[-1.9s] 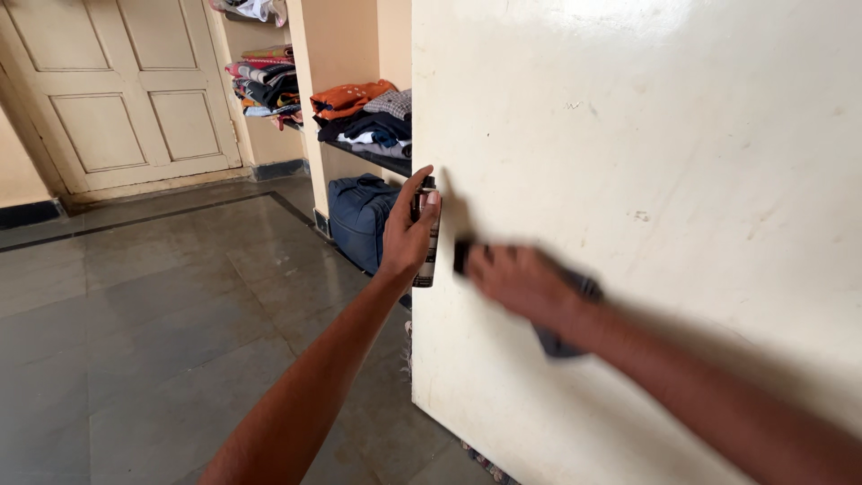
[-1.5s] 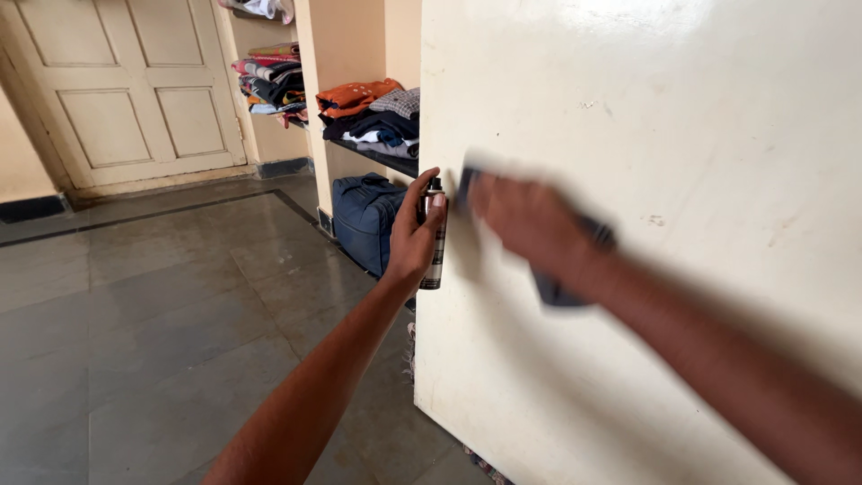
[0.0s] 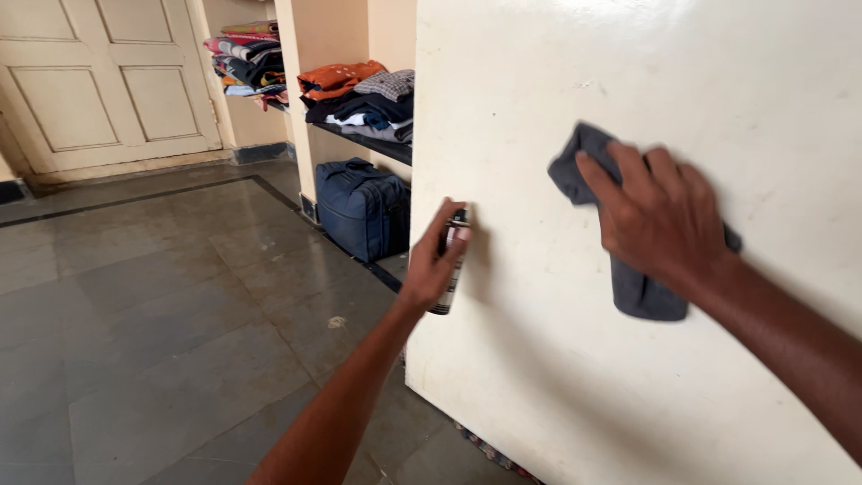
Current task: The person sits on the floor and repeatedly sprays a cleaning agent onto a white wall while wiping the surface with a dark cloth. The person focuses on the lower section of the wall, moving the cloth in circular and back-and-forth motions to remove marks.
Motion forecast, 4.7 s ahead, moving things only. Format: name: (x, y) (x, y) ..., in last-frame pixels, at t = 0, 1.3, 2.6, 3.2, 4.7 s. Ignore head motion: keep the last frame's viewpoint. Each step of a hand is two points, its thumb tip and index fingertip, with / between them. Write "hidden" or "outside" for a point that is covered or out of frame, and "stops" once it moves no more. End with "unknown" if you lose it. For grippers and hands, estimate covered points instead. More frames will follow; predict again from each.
brown and black aerosol spray can: (450, 263) (647, 306) (688, 389) (642, 476) outside
dark grey cloth: (630, 226) outside (741, 376) (703, 363) (762, 312)
left hand: (468, 232)/(464, 203) (671, 297)/(657, 252) (742, 375)/(685, 315) (703, 350)/(641, 301) (790, 333)/(828, 301)
right hand: (611, 211)/(580, 173) outside (711, 445)/(732, 407) outside/(673, 451) outside

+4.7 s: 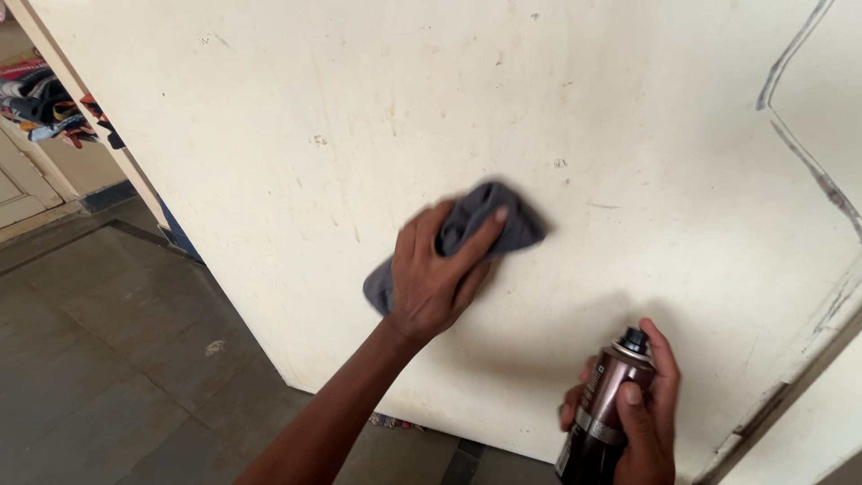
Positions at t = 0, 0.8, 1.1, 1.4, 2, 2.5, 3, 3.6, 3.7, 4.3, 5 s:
brown and black aerosol spray can: (606, 411) (634, 430) (632, 427) (644, 431) (673, 434) (657, 426) (692, 438) (697, 437) (704, 435) (731, 443) (738, 452)
dark grey cloth: (458, 242) (443, 132) (475, 313) (403, 175) (495, 238) (524, 304) (551, 347) (611, 309) (621, 272) (617, 218) (618, 260)
left hand: (495, 254)/(500, 216) (473, 136)/(472, 92) (523, 337)/(564, 338) (426, 176)/(423, 141) (529, 263)/(538, 224) (565, 309)/(557, 278) (594, 362)/(648, 344) (652, 309)/(700, 282) (654, 280)/(693, 247) (648, 235)/(669, 195) (649, 265)/(682, 236)
right hand: (631, 375)/(649, 323) (644, 394)/(685, 360) (641, 397)/(679, 359) (658, 399)/(696, 368) (690, 409)/(740, 384) (670, 404)/(709, 374) (713, 418)/(770, 398) (716, 417)/(769, 395) (726, 418)/(778, 396) (773, 427)/(816, 396) (781, 427)/(816, 403)

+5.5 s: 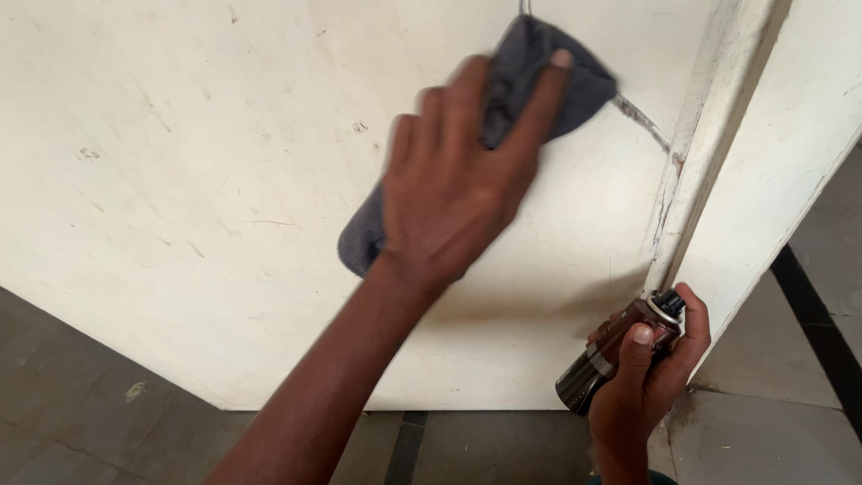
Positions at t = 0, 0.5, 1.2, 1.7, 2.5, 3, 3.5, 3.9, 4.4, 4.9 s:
brown and black aerosol spray can: (617, 353) (641, 356) (648, 351) (635, 351) (558, 367) (519, 371) (507, 371) (508, 365) (491, 369) (481, 376)
dark grey cloth: (485, 141) (545, 194) (523, 293) (518, 190) (400, 280) (361, 325) (373, 299) (257, 215) (329, 298) (315, 291)
left hand: (513, 160)/(549, 112) (593, 193)/(632, 151) (605, 305)/(632, 277) (562, 197)/(616, 149) (438, 273)/(497, 249) (423, 310)/(467, 291) (416, 275)/(453, 244) (275, 208)/(272, 200) (368, 305)/(388, 275) (367, 300)/(385, 272)
right hand: (645, 322)/(679, 290) (672, 330)/(713, 301) (681, 327)/(727, 294) (670, 325)/(708, 290) (562, 342)/(587, 297) (514, 347)/(533, 304) (504, 351)/(525, 306) (502, 345)/(521, 303) (488, 349)/(508, 308) (475, 355)/(495, 311)

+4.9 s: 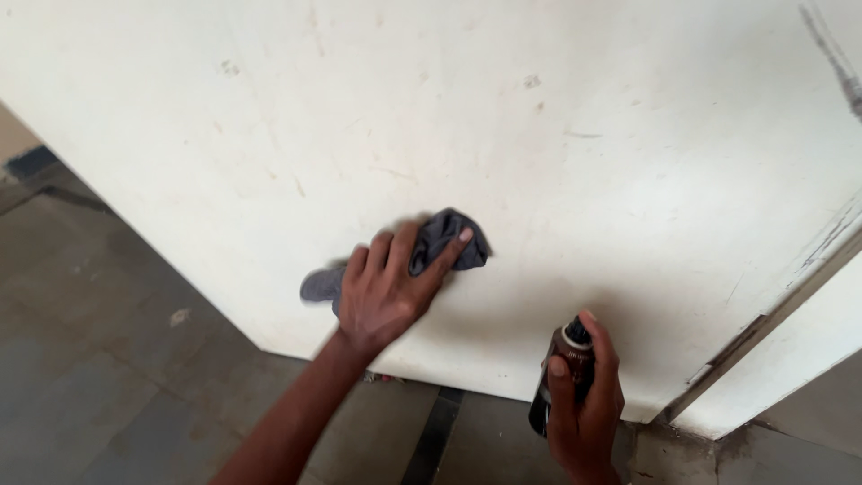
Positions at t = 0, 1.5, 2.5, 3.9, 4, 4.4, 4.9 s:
brown and black aerosol spray can: (562, 377) (557, 378) (536, 385) (615, 360) (623, 363) (601, 423) (614, 406)
dark grey cloth: (401, 259) (323, 202) (358, 275) (491, 290) (510, 335) (495, 283) (532, 327)
left hand: (448, 277)/(478, 252) (347, 191)/(339, 143) (370, 259)/(364, 212) (523, 317)/(538, 279) (550, 341)/(572, 309) (519, 293)/(550, 263) (551, 325)/(595, 300)
right hand: (559, 354)/(584, 313) (557, 359)/(579, 320) (528, 367)/(561, 330) (626, 339)/(665, 303) (634, 341)/(677, 310) (617, 395)/(650, 367) (635, 385)/(673, 362)

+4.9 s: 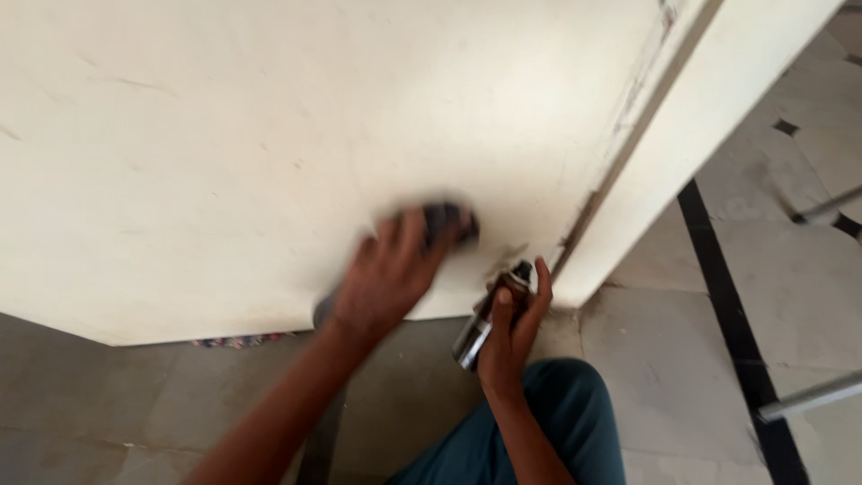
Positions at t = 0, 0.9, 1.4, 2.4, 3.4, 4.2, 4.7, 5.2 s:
brown and black aerosol spray can: (492, 317) (520, 309) (531, 314) (545, 312) (520, 314) (432, 338) (345, 366) (135, 360)
dark grey cloth: (401, 259) (445, 253) (511, 189) (457, 279) (401, 265) (238, 279) (242, 334) (112, 335)
left hand: (423, 253)/(458, 218) (493, 242)/(522, 218) (551, 193)/(587, 159) (516, 278)/(528, 261) (432, 256)/(466, 233) (255, 281)/(244, 238) (226, 303)/(195, 272) (111, 318)/(94, 301)
right hand: (506, 293)/(538, 263) (542, 282)/(570, 260) (556, 289)/(585, 266) (573, 284)/(598, 265) (531, 289)/(564, 259) (418, 326)/(430, 284) (336, 347)/(359, 288) (86, 358)/(137, 284)

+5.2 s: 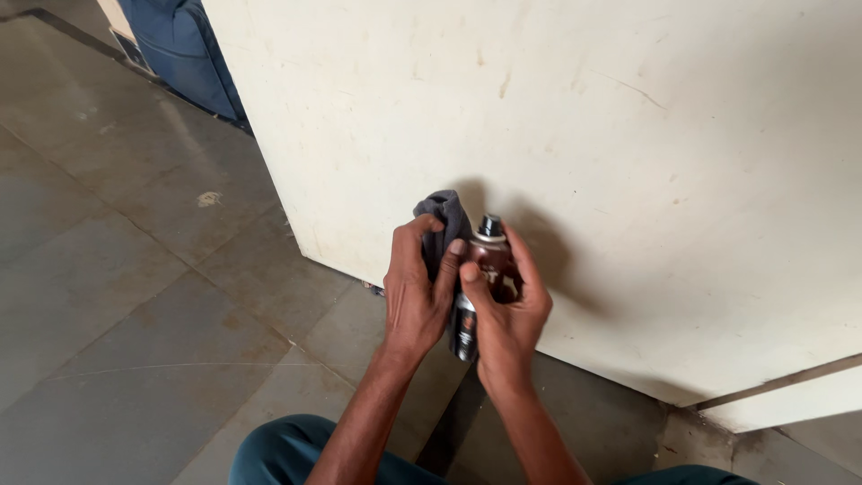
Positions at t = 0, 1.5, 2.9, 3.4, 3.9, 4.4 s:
brown and black aerosol spray can: (480, 287) (409, 261) (333, 256) (327, 273) (338, 265) (350, 251)
dark grey cloth: (442, 256) (553, 196) (533, 229) (488, 289) (573, 143) (551, 89)
left hand: (456, 244)/(436, 223) (406, 241)/(411, 218) (320, 218)/(321, 182) (281, 220)/(315, 189) (315, 221)/(322, 191) (360, 225)/(350, 195)
right hand: (465, 269)/(493, 228) (571, 201)/(547, 171) (554, 230)/(530, 209) (496, 283)/(453, 273) (568, 185)/(559, 144) (522, 181)/(492, 151)

